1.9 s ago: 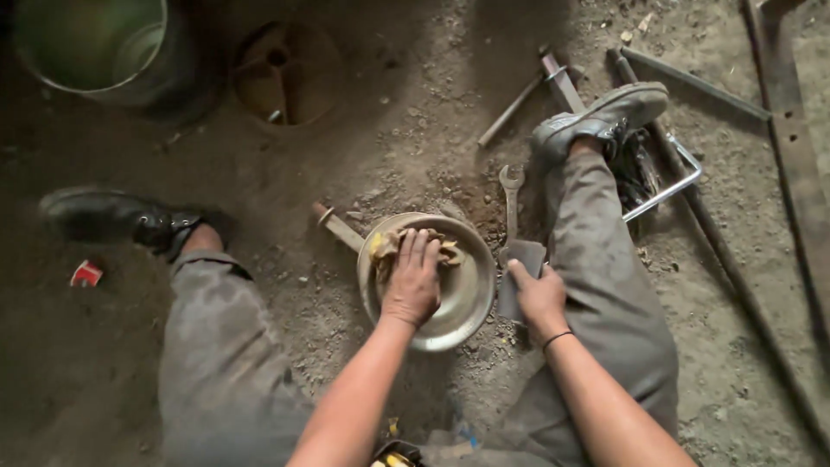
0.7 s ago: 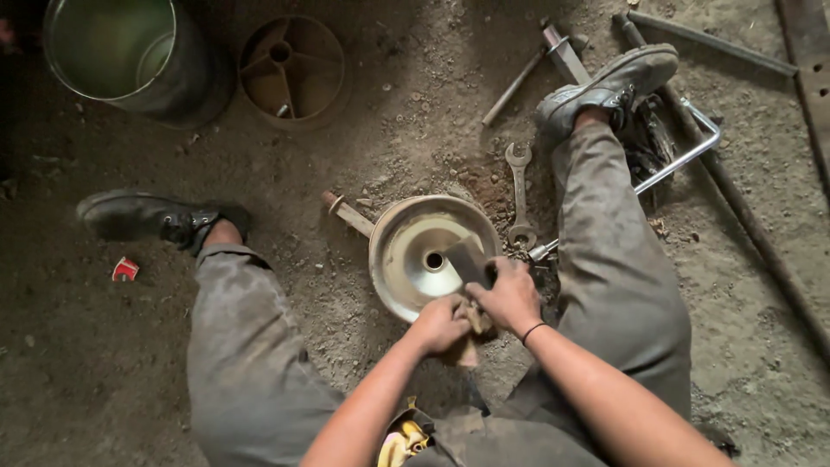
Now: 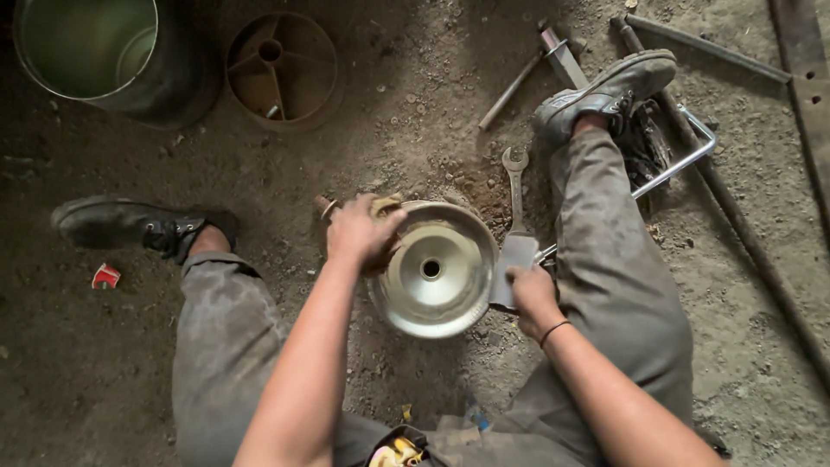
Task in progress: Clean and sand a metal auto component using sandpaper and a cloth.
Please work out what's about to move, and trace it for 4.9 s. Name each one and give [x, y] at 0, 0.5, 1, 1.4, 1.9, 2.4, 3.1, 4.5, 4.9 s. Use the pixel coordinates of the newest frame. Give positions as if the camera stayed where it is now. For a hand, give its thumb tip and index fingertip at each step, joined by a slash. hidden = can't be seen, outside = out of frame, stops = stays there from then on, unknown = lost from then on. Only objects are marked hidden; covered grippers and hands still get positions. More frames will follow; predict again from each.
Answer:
cylindrical metal housing: [431, 270] [441, 309] [431, 322] [396, 304] [403, 313] [402, 319] [404, 305] [408, 292] [406, 300]
dirty yellow cloth: [384, 218] [392, 329] [377, 358] [342, 344] [351, 339] [347, 341] [343, 334] [345, 321] [343, 325]
gray folded sandpaper: [512, 269] [525, 273] [500, 257] [429, 235] [370, 279] [387, 247] [351, 342] [332, 357] [336, 362]
left hand: [402, 214]/[372, 199] [399, 284]/[389, 279] [362, 298]/[367, 313] [316, 313]/[321, 341] [328, 298]/[328, 325] [326, 300]/[324, 328] [329, 311]/[322, 299] [328, 299]/[325, 295] [326, 299]/[323, 300]
right hand: [511, 272]/[512, 262] [523, 266]/[517, 268] [497, 256]/[491, 266] [430, 249]/[437, 228] [355, 308]/[347, 283] [372, 266]/[368, 257] [361, 361]/[344, 331] [349, 368]/[323, 341] [351, 370]/[330, 344]

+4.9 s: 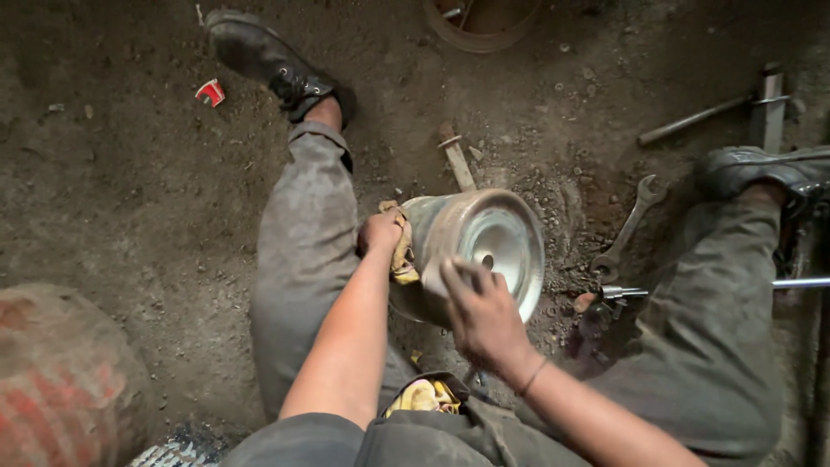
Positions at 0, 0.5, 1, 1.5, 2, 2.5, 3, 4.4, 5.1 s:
cylindrical metal housing: [467, 258] [469, 256] [468, 252] [466, 253] [465, 263] [478, 259] [483, 275] [463, 259] [460, 259]
dirty yellow cloth: [402, 248] [401, 249] [399, 245] [398, 246] [400, 256] [417, 276] [421, 291] [393, 251] [384, 256]
gray folded sandpaper: [444, 279] [473, 265] [451, 249] [438, 238] [501, 186] [536, 212] [564, 229] [489, 262] [499, 258]
left hand: [402, 216]/[395, 215] [399, 221]/[396, 216] [398, 216]/[395, 212] [398, 216]/[397, 214] [397, 222]/[393, 225] [404, 227]/[394, 244] [415, 242]/[418, 251] [396, 213]/[386, 215] [385, 217]/[379, 218]
right hand: [453, 294]/[448, 259] [463, 283]/[461, 248] [455, 274]/[449, 233] [440, 266]/[444, 230] [493, 197]/[488, 182] [544, 215]/[542, 205] [562, 230]/[564, 221] [475, 285]/[467, 254] [490, 273]/[486, 249]

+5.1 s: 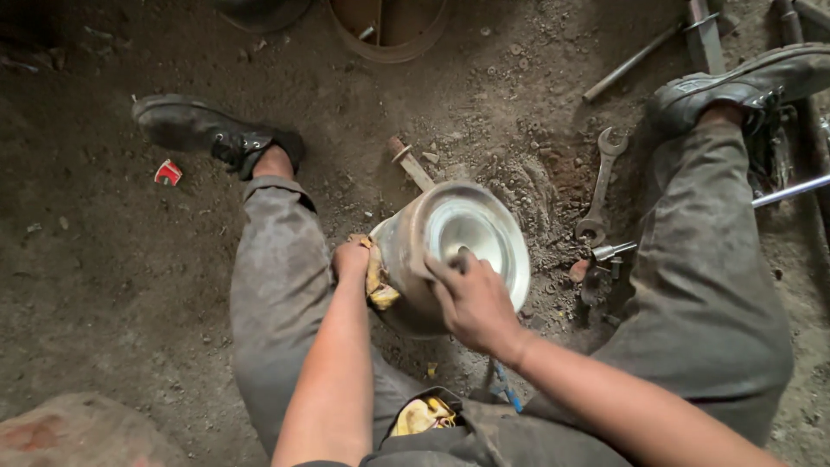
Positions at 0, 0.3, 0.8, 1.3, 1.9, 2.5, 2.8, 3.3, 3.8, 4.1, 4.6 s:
gray folded sandpaper: [441, 266] [455, 259] [431, 277] [433, 274] [446, 273] [448, 276] [483, 220] [452, 252] [443, 248] [442, 265] [446, 241]
right hand: [435, 284]/[427, 261] [467, 247]/[463, 226] [441, 280]/[423, 257] [435, 279]/[432, 270] [435, 248]/[430, 240] [438, 251]/[432, 252] [481, 195]/[478, 189] [454, 241]/[468, 221] [429, 238]/[445, 236] [428, 261]/[446, 266] [432, 230]/[444, 231]

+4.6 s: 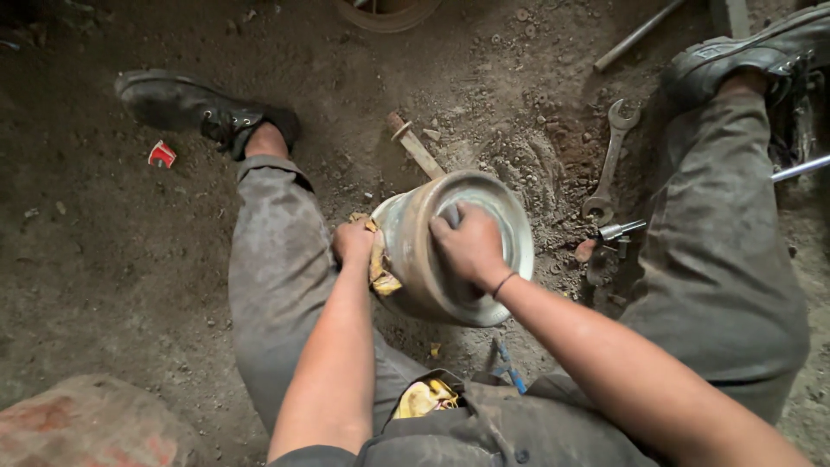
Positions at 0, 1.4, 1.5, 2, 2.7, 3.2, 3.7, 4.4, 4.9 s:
gray folded sandpaper: [447, 228] [451, 256] [456, 236] [465, 238] [459, 212] [499, 196] [475, 188] [455, 167] [473, 164]
right hand: [433, 217]/[446, 218] [438, 251]/[452, 247] [446, 211]/[460, 219] [470, 190]/[467, 197] [449, 177]/[461, 172] [490, 157]/[502, 160] [459, 156]/[475, 165] [439, 147]/[457, 164] [463, 136]/[482, 155]

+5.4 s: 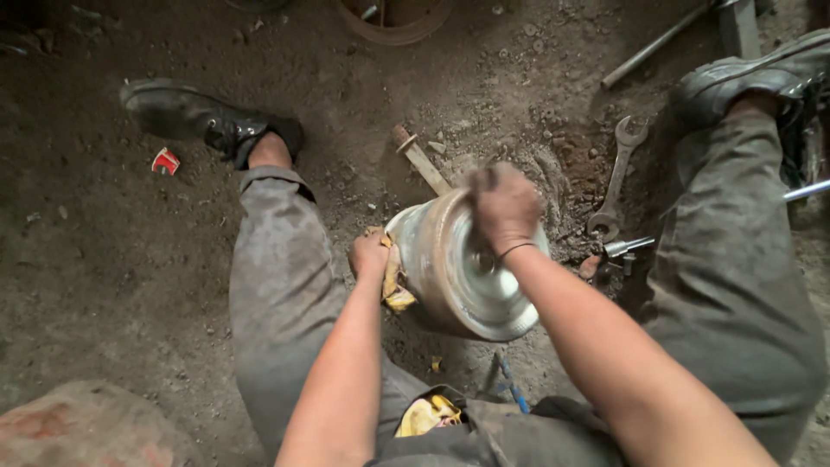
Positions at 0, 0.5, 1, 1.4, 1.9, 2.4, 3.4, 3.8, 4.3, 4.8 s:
cylindrical metal housing: [466, 266] [472, 259] [475, 267] [475, 265] [474, 262] [474, 264] [475, 255] stops
gray folded sandpaper: [481, 192] [566, 244] [529, 208] [540, 210] [519, 187] [537, 215] [483, 189] [517, 196] [527, 193] [487, 197]
right hand: [478, 168]/[490, 178] [569, 222]/[584, 237] [515, 203]/[543, 200] [527, 212]/[540, 191] [509, 186]/[519, 179] [528, 219]/[544, 212] [490, 184]/[497, 182] [510, 197]/[524, 195] [526, 195]/[532, 193] [486, 189]/[493, 185]

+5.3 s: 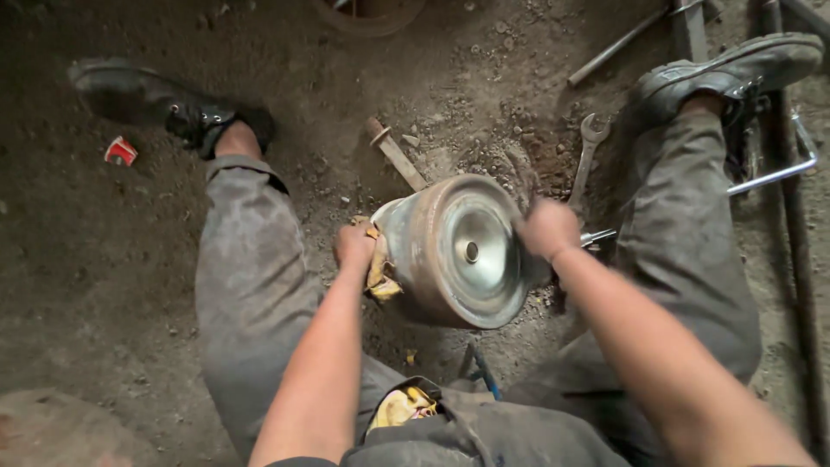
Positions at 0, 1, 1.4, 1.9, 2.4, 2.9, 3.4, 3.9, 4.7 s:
cylindrical metal housing: [453, 252] [451, 257] [451, 252] [451, 259] [446, 232] [458, 232] [426, 231] [420, 218] [433, 221]
dirty yellow cloth: [379, 266] [378, 269] [376, 271] [379, 278] [377, 277] [378, 254] [377, 292] [358, 267] [371, 250]
gray folded sandpaper: [533, 256] [534, 291] [530, 245] [531, 305] [538, 208] [543, 243] [505, 187] [479, 150] [520, 260]
left hand: [371, 225]/[365, 233] [373, 226]/[367, 232] [372, 233]/[369, 233] [369, 231]/[368, 229] [354, 230]/[361, 237] [373, 200]/[369, 210] [341, 252]/[350, 252] [328, 214]/[335, 232] [458, 216]/[423, 173]
right hand: [512, 218]/[531, 219] [527, 264]/[539, 260] [516, 211]/[540, 210] [521, 269]/[536, 262] [529, 208]/[532, 196] [534, 226]/[545, 215] [494, 191]/[493, 178] [475, 160]/[472, 144] [510, 229]/[525, 224]

